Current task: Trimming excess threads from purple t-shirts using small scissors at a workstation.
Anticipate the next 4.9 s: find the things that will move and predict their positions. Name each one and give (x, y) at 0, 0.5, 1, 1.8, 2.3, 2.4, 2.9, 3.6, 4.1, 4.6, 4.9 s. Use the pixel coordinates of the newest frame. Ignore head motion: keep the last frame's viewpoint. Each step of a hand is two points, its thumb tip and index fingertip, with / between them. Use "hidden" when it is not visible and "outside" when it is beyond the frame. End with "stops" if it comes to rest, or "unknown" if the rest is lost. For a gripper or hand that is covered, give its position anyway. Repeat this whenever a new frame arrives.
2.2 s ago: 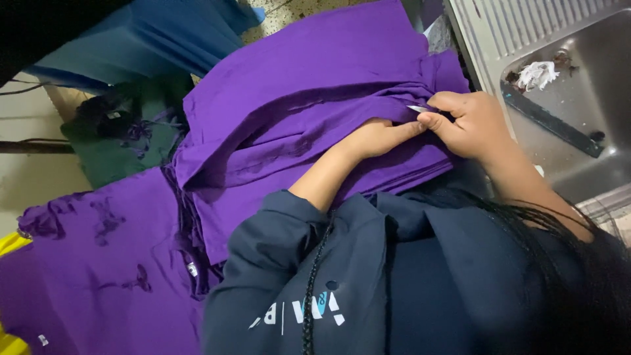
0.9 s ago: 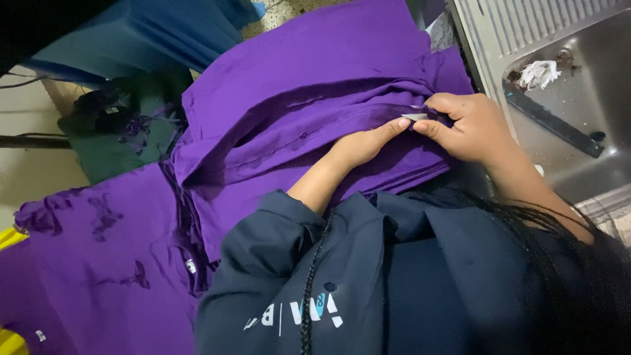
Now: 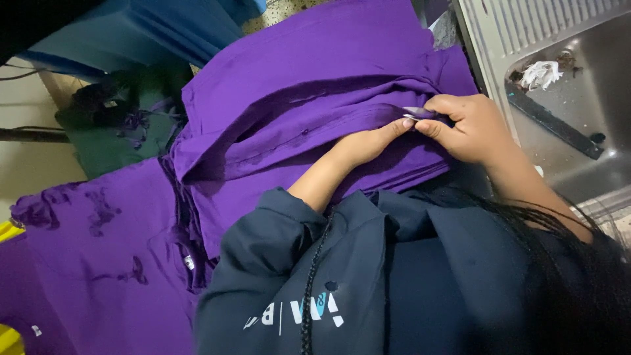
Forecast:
small thread snips: (426, 114) (419, 118) (399, 120) (381, 127) (362, 132) (358, 132) (352, 136) (337, 145) (334, 145) stops
purple t-shirt: (315, 102) (316, 102) (316, 104) (314, 109) (313, 115) (314, 113) (316, 112) (315, 118) stops
left hand: (419, 119)/(422, 111) (415, 129)/(416, 120) (402, 141)/(401, 122) (374, 139)/(372, 124) (370, 145)/(369, 128) (368, 152)/(367, 133) (327, 148)/(334, 155) (342, 154)/(338, 137) (341, 156)/(338, 139) (340, 157)/(339, 142) (345, 160)/(342, 144)
right hand: (415, 123)/(423, 111) (408, 124)/(417, 114) (390, 128)/(402, 118) (372, 137)/(381, 121) (355, 141)/(370, 129) (352, 142)/(371, 133) (349, 145)/(370, 142) (330, 156)/(341, 138) (331, 159)/(341, 138) (332, 159)/(344, 142) (328, 159)/(338, 140)

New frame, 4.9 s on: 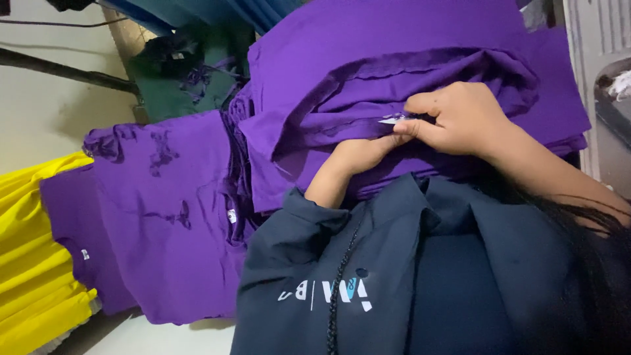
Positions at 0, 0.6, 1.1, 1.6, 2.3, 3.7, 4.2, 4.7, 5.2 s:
small thread snips: (404, 118) (397, 126) (397, 124) (397, 126) (397, 126) (407, 120) (394, 127) (384, 128) (363, 131)
left hand: (418, 132)/(413, 117) (411, 145)/(409, 123) (364, 133)/(364, 126) (365, 132)/(366, 123) (368, 133)/(369, 121) (362, 132)/(362, 115) (366, 133)/(365, 115) (373, 134)/(373, 120) (372, 146)/(370, 132)
right hand: (400, 129)/(411, 112) (390, 135)/(401, 122) (391, 135)/(399, 123) (391, 136)/(399, 123) (390, 135)/(396, 125) (397, 130)/(404, 121) (388, 136)/(393, 127) (378, 137)/(386, 125) (357, 144)/(373, 130)

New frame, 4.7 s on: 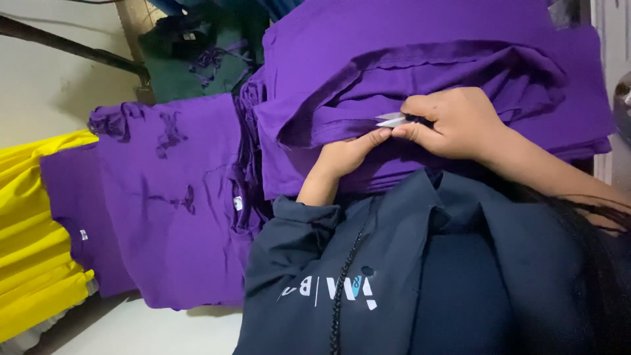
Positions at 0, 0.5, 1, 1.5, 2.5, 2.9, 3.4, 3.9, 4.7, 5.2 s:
small thread snips: (403, 119) (381, 122) (363, 127) (357, 132) (351, 147) (347, 153) (344, 150) (344, 139) (345, 133) (345, 131)
purple t-shirt: (414, 79) (408, 79) (405, 77) (404, 80) (416, 82) (396, 84) (393, 86) (390, 79) stops
left hand: (392, 126)/(391, 112) (390, 138)/(386, 124) (342, 143)/(342, 142) (350, 146)/(351, 151) (294, 127)/(283, 127) (243, 122)/(260, 109) (277, 144)/(281, 133) (314, 144)/(318, 145) (318, 142)/(322, 147) (314, 139)/(319, 143)
right hand: (397, 128)/(405, 117) (375, 135)/(391, 122) (358, 136)/(366, 126) (356, 141)/(366, 135) (351, 157)/(349, 146) (346, 163)/(349, 150) (340, 160)/(341, 146) (342, 151)/(349, 139) (340, 144)/(352, 135) (342, 142)/(350, 132)

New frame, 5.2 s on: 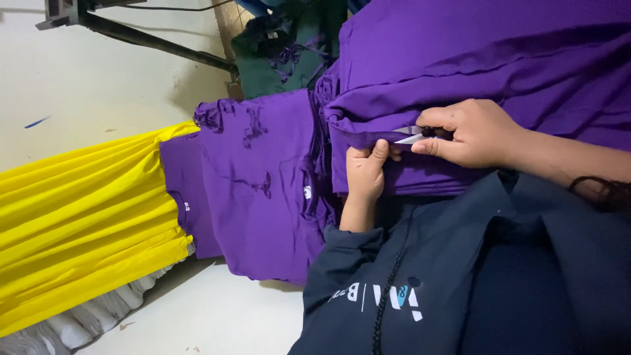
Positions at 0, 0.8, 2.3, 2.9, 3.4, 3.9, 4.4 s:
small thread snips: (419, 133) (423, 135) (419, 127) (419, 123) stops
left hand: (384, 140)/(389, 144) (382, 139)/(387, 128) (413, 138)/(418, 142) (422, 143)/(403, 157) (421, 143)/(410, 133) (422, 143)/(418, 131) (425, 146)/(417, 128)
right hand: (414, 146)/(424, 135) (419, 147)/(434, 136) (414, 136)/(430, 130) (412, 131)/(431, 131) (413, 133)/(432, 129) (413, 134)/(427, 128) (415, 128)/(422, 125)

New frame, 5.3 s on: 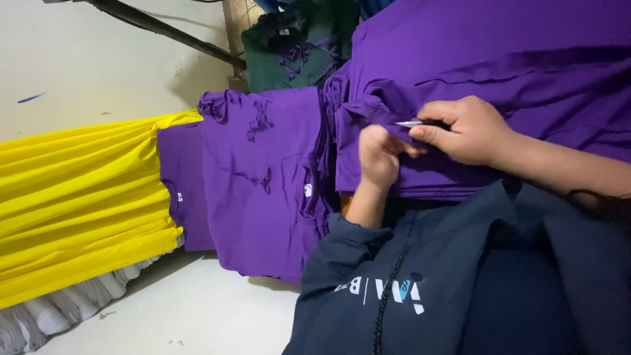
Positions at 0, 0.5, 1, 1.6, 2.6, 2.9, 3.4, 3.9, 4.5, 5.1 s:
purple t-shirt: (481, 74) (484, 68) (493, 67) (490, 66) stops
left hand: (395, 125)/(409, 140) (369, 114)/(380, 117) (390, 121)/(392, 119) (397, 119)/(400, 117) (410, 126)/(409, 123) (421, 127)/(420, 124) (424, 133)/(420, 118) (424, 136)/(421, 120) (431, 138)/(430, 124) (428, 136)/(429, 130)
right hand: (413, 131)/(418, 129) (406, 130)/(409, 128) (410, 130)/(416, 123) (411, 128)/(420, 115) (414, 122)/(423, 116) (417, 121)/(421, 114) (418, 125)/(427, 116) stops

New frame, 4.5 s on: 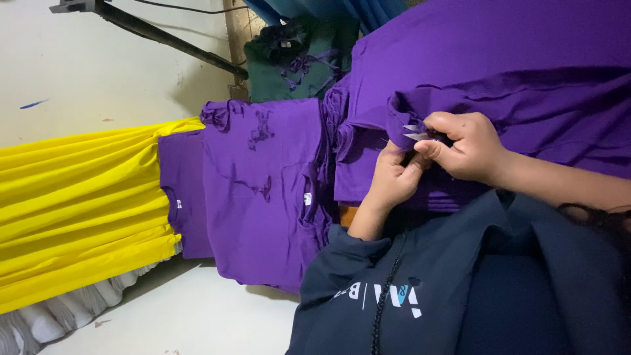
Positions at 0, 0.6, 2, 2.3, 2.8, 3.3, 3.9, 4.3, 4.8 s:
small thread snips: (426, 133) (428, 131) (447, 139) (454, 139) (448, 161) (426, 142) stops
left hand: (428, 151)/(427, 138) (425, 149)/(426, 144) (424, 154)/(419, 154) (421, 154)/(408, 135) (410, 147)/(404, 146) (407, 164)/(396, 157) (418, 166)/(407, 159) stops
right hand: (415, 142)/(428, 134) (416, 140)/(427, 132) (422, 146)/(425, 131) (427, 138)/(427, 141) (424, 164)/(420, 156) (425, 153)/(425, 132) stops

